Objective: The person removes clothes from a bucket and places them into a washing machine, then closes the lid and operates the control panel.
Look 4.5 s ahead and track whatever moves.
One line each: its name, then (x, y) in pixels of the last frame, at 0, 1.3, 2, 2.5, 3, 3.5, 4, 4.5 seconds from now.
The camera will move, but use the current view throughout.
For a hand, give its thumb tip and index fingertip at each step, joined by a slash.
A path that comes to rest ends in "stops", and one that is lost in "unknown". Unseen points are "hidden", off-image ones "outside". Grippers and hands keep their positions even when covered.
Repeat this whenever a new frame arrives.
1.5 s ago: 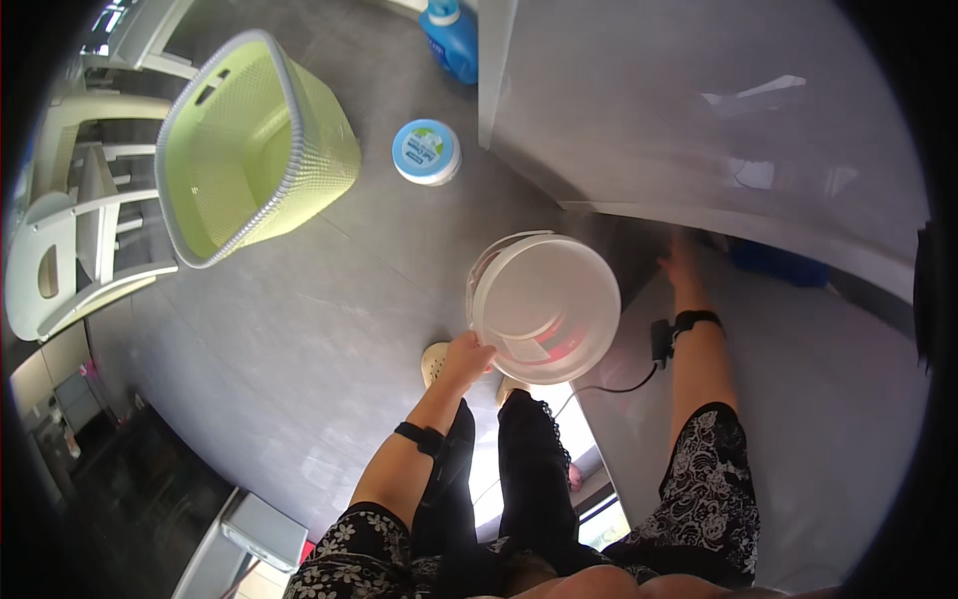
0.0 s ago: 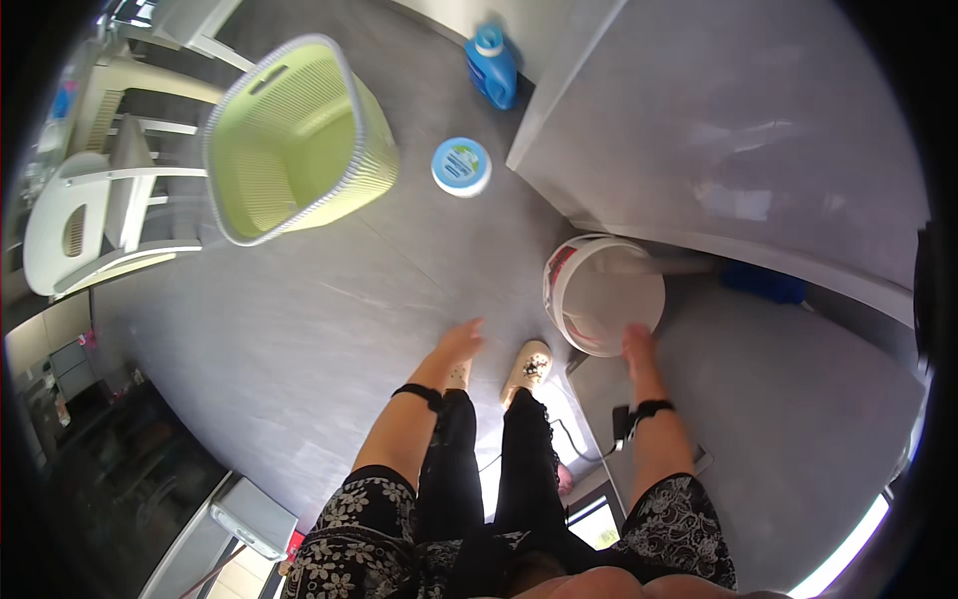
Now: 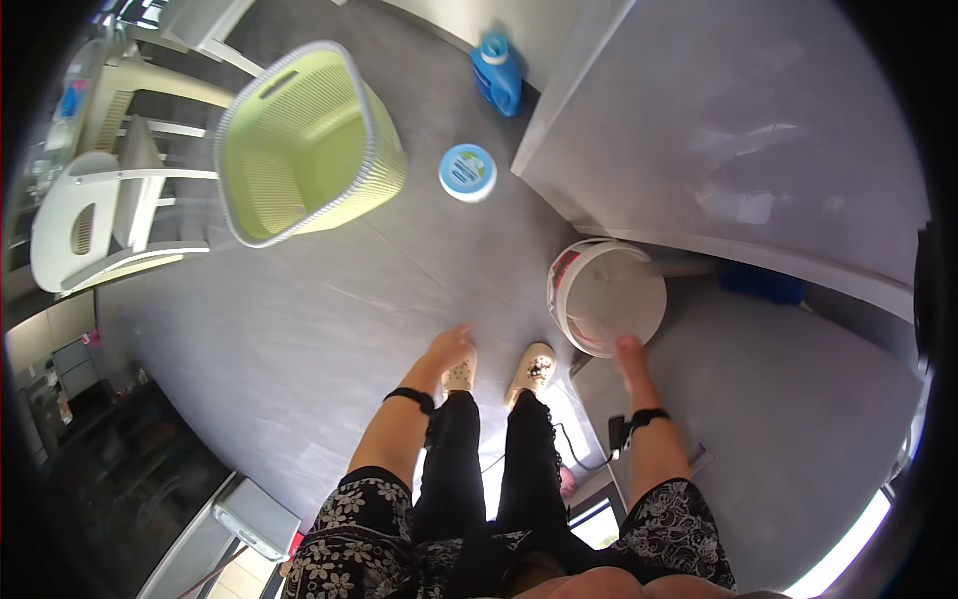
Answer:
left hand: (457, 350)/(457, 331) (390, 354)/(397, 311) (813, 474)/(830, 416) (824, 471)/(839, 424) (821, 471)/(837, 426) (813, 479)/(833, 438) (807, 493)/(830, 454) (809, 491)/(832, 453)
right hand: (608, 342)/(609, 343) (580, 534)/(576, 530) (712, 576)/(710, 573) (733, 578)/(722, 580) stops

